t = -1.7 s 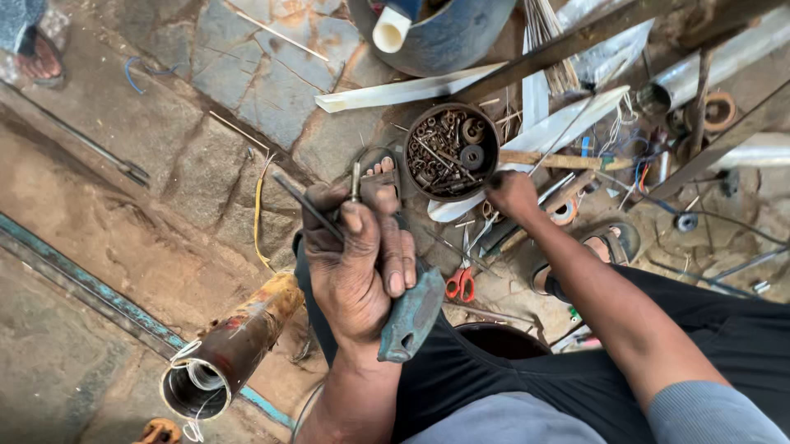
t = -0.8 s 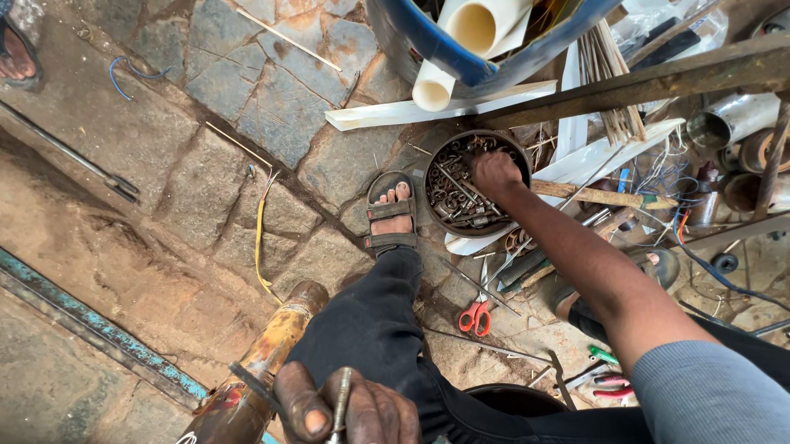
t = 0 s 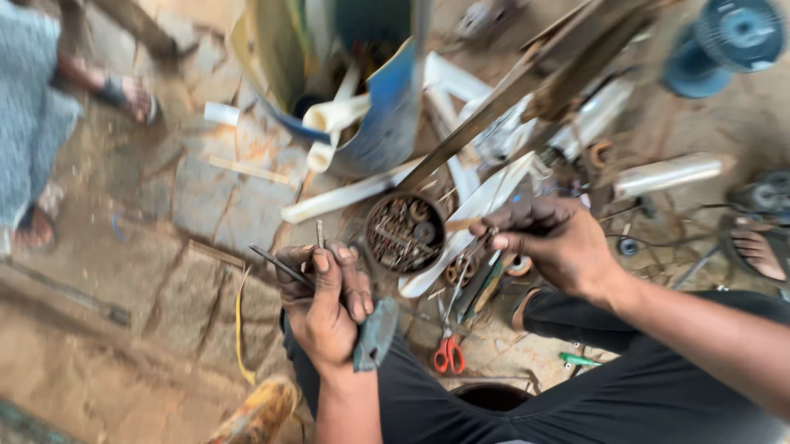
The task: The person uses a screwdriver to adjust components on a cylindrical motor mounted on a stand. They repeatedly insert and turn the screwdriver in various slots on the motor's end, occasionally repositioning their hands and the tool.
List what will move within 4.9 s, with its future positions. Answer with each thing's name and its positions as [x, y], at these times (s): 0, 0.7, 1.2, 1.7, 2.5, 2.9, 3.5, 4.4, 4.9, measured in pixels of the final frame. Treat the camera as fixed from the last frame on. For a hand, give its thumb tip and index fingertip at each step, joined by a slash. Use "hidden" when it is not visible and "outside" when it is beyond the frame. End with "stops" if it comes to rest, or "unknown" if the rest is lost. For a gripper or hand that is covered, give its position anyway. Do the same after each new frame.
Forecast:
teal T-handle screwdriver: [358, 321] [415, 305] [477, 244] [506, 200] [560, 320] [616, 351] outside outside outside
steel bolt: [320, 233] [415, 233] hidden hidden hidden hidden hidden hidden hidden
steel bolt: [481, 241] outside outside outside hidden hidden hidden hidden hidden
left hand: [321, 261]/[317, 251] [424, 242]/[412, 240] [499, 183]/[491, 186] [539, 182]/[528, 180] [559, 254]/[585, 271] [632, 284]/[635, 296] outside outside outside
right hand: [501, 243]/[489, 226] outside outside outside unknown

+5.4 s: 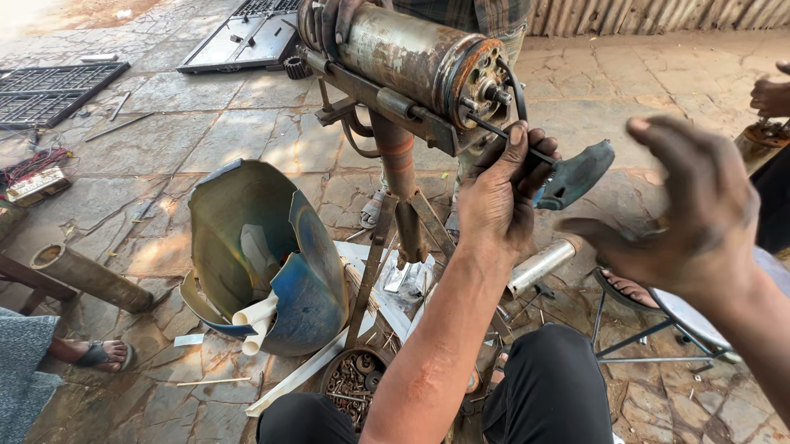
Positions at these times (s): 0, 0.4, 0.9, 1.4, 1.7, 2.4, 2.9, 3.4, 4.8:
teal T-handle screwdriver: [562, 170] [567, 169] [563, 178] [560, 188] [567, 193] [483, 333] [486, 355] [496, 358] [515, 342]
steel bolt: hidden hidden hidden hidden hidden [487, 279] [521, 246] [532, 235] hidden
left hand: [517, 134]/[526, 131] [514, 137]/[523, 128] [515, 142]/[523, 135] [516, 148]/[526, 142] [508, 158]/[525, 147] [469, 274]/[484, 277] [506, 302]/[515, 297] [515, 295]/[530, 298] [523, 340]/[523, 342]
right hand: [593, 187]/[616, 174] [587, 160]/[596, 207] [589, 206]/[587, 146] [563, 194]/[590, 174] [571, 215]/[582, 165] [505, 283]/[489, 274] [537, 236]/[524, 233] [537, 235]/[529, 218] [602, 281]/[590, 274]

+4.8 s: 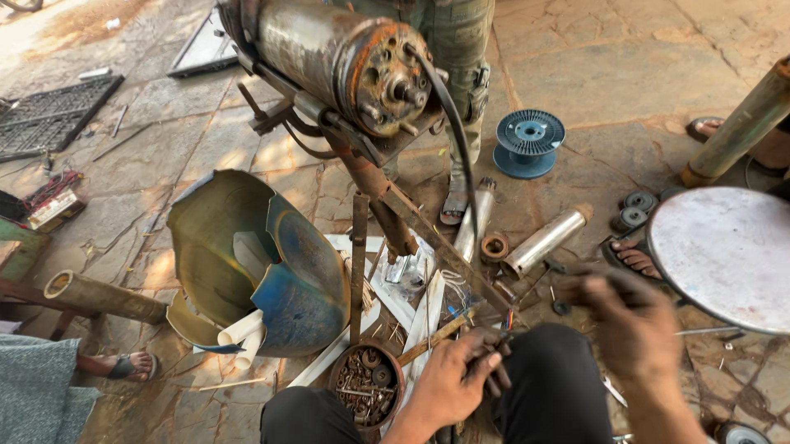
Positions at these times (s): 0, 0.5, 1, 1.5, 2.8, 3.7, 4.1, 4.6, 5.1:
teal T-handle screwdriver: [491, 352] [492, 270] [564, 154] [520, 120] [515, 109] [507, 122] [520, 107] [495, 192] [517, 178]
left hand: [499, 350]/[501, 350] [464, 211]/[465, 200] [484, 108]/[496, 93] [426, 86]/[452, 52] [424, 78]/[455, 59] [441, 86]/[460, 80] [412, 115]/[433, 117] [387, 55]/[397, 24] [389, 74]/[395, 32]
right hand: [587, 278]/[575, 270] [602, 342]/[603, 335] [562, 179]/[598, 109] [534, 161]/[479, 157] [504, 125]/[575, 70] [540, 158]/[595, 112] [542, 142]/[564, 100] [494, 214]/[522, 186] [510, 200]/[538, 178]

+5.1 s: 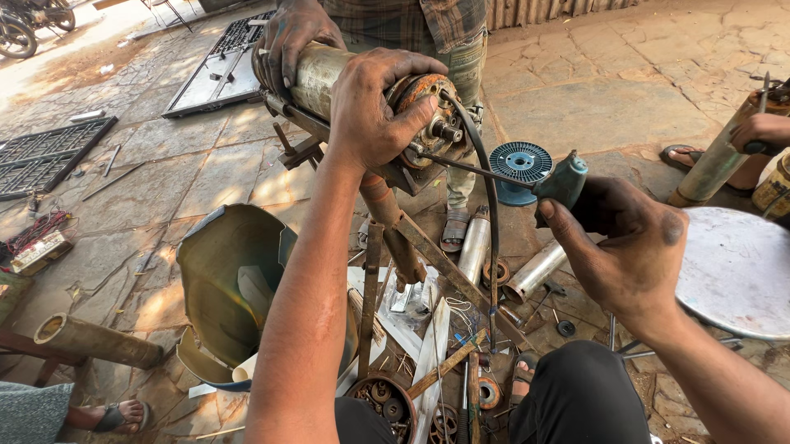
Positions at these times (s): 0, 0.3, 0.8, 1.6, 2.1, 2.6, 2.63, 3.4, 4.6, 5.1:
teal T-handle screwdriver: [551, 187] [522, 217] [491, 206] [486, 240] [485, 229] [478, 219] [482, 216] [476, 230] [492, 228] [528, 194]
left hand: [432, 108]/[436, 74] [423, 82]/[434, 78] [404, 73]/[432, 82] [391, 78]/[430, 83] [386, 75]/[429, 83] [388, 71]/[429, 81] [389, 71]/[428, 81] [384, 85]/[426, 87] [375, 83]/[422, 81] [410, 101]/[430, 79]
right hand: [548, 207]/[567, 187] [537, 216]/[537, 197] [530, 251]/[490, 199] [446, 260]/[504, 261] [526, 183]/[517, 240] [496, 235]/[470, 231] [494, 239]/[480, 225] [498, 235]/[482, 241] [470, 255]/[480, 256] [488, 205]/[504, 202]

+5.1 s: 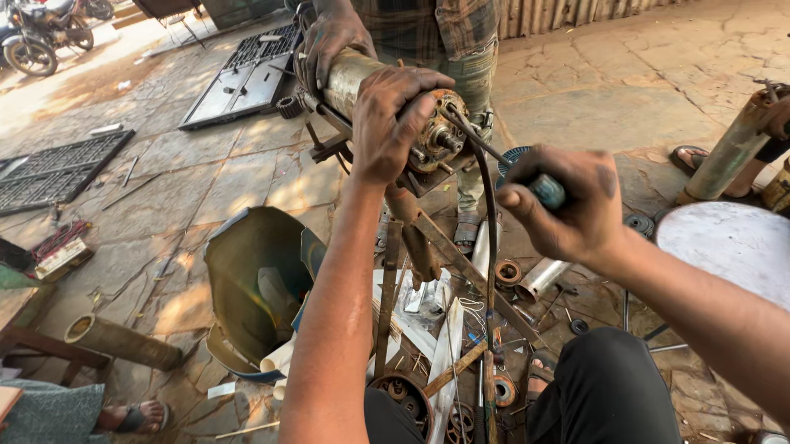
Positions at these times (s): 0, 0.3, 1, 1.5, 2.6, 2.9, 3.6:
teal T-handle screwdriver: [536, 183] [546, 169] [546, 142] [555, 148] [566, 134] [573, 118] [579, 131]
left hand: [427, 103]/[444, 85] [460, 134]/[451, 86] [483, 129]/[477, 117] [487, 123]/[485, 110] [493, 110]/[488, 101] stops
right hand: [500, 192]/[513, 191] [516, 184]/[528, 187] [530, 205]/[597, 107] [590, 137]/[606, 172] [579, 142]/[611, 155] [609, 130]/[645, 121] [578, 129]/[611, 67]

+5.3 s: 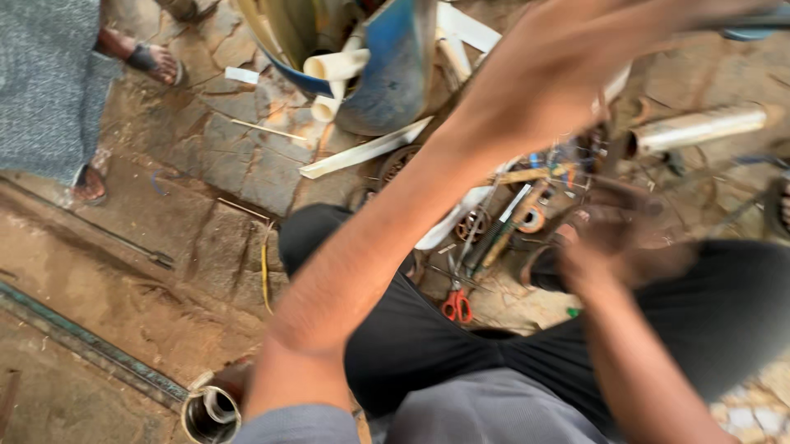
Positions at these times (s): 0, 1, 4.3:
right hand: [519, 183]/[531, 168] [432, 171]/[435, 167] [448, 180]/[453, 178]

